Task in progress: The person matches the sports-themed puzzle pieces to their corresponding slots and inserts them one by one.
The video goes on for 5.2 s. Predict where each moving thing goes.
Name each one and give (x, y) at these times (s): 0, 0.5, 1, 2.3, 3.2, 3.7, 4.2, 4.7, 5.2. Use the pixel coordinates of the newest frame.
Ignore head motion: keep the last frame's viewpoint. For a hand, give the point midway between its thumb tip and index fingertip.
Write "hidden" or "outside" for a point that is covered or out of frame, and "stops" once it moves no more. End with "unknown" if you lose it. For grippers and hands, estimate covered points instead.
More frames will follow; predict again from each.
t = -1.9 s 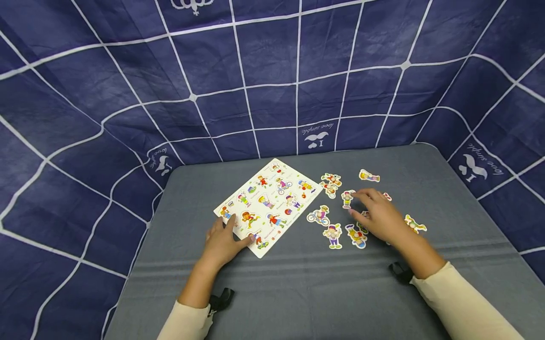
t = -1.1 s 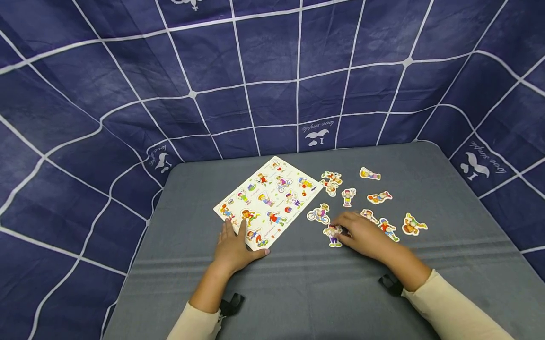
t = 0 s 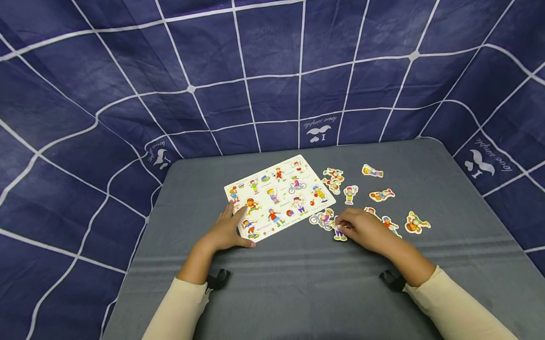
baseball player piece with purple trousers: (339, 229) (333, 219) (317, 211) (303, 211) stops
cyclist puzzle piece: (323, 219) (323, 219) (323, 219) (323, 219) (323, 219) (323, 219) (317, 238) stops
right hand: (337, 229) (331, 219) (314, 210) (300, 213) (315, 198) (326, 217) (324, 236) stops

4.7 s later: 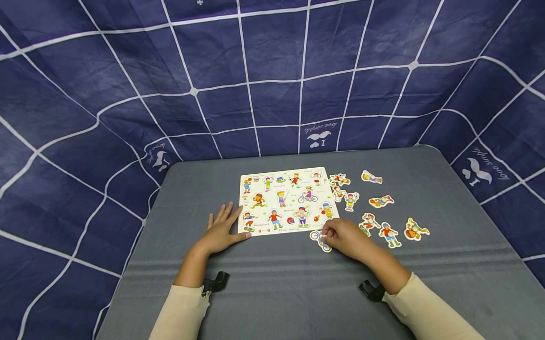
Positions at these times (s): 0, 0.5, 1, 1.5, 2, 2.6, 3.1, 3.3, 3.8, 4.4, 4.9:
cyclist puzzle piece: (323, 239) (322, 239) (321, 223) (308, 203) (309, 196) stops
right hand: (323, 241) (322, 240) (319, 224) (310, 205) (307, 194) (305, 195) (305, 196) (305, 196) (309, 190) (332, 195) (346, 214)

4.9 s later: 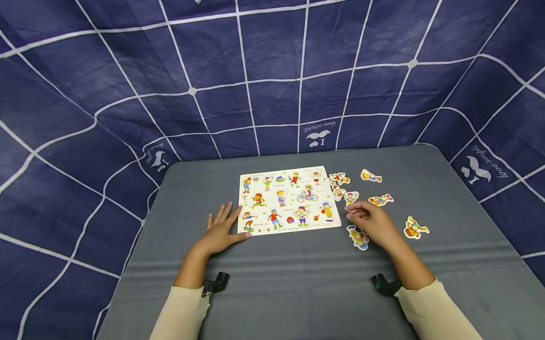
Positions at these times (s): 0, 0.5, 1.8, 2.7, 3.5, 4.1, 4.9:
basketball player piece with blue cap: (359, 238) (358, 238) (348, 235) (330, 212) stops
right hand: (346, 213) (356, 236) (347, 237) (330, 213) (327, 213) (327, 213) (343, 203)

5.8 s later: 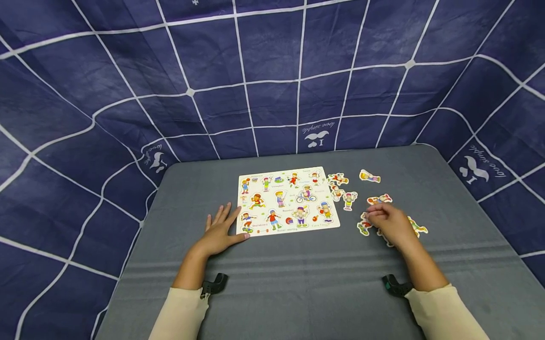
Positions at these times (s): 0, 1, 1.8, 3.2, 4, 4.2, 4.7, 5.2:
skateboarder puzzle piece: (365, 224) (365, 224) (348, 218) (276, 219) (249, 221) stops
right hand: (367, 215) (369, 223) (350, 217) (274, 216) (247, 217) (243, 219) stops

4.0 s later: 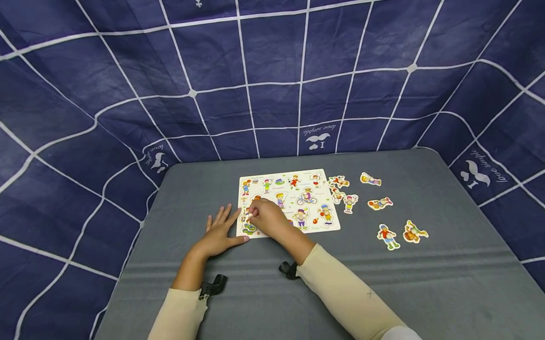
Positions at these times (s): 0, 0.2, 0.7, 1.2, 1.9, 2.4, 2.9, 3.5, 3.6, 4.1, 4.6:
right hand: (247, 219) (244, 221) (243, 224) (243, 224) (258, 206) (289, 202) (322, 200) (360, 209) (365, 212) (379, 227) (386, 240)

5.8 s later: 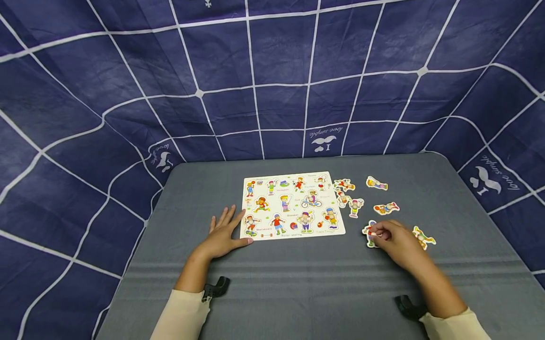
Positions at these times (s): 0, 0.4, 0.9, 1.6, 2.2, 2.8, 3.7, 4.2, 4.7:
roller skater piece with red shirt: (372, 234) (354, 230) (329, 229) (293, 226) (279, 224) stops
right hand: (371, 238) (352, 234) (326, 233) (287, 229) (274, 227) (274, 228) (282, 219) (303, 215) (332, 215)

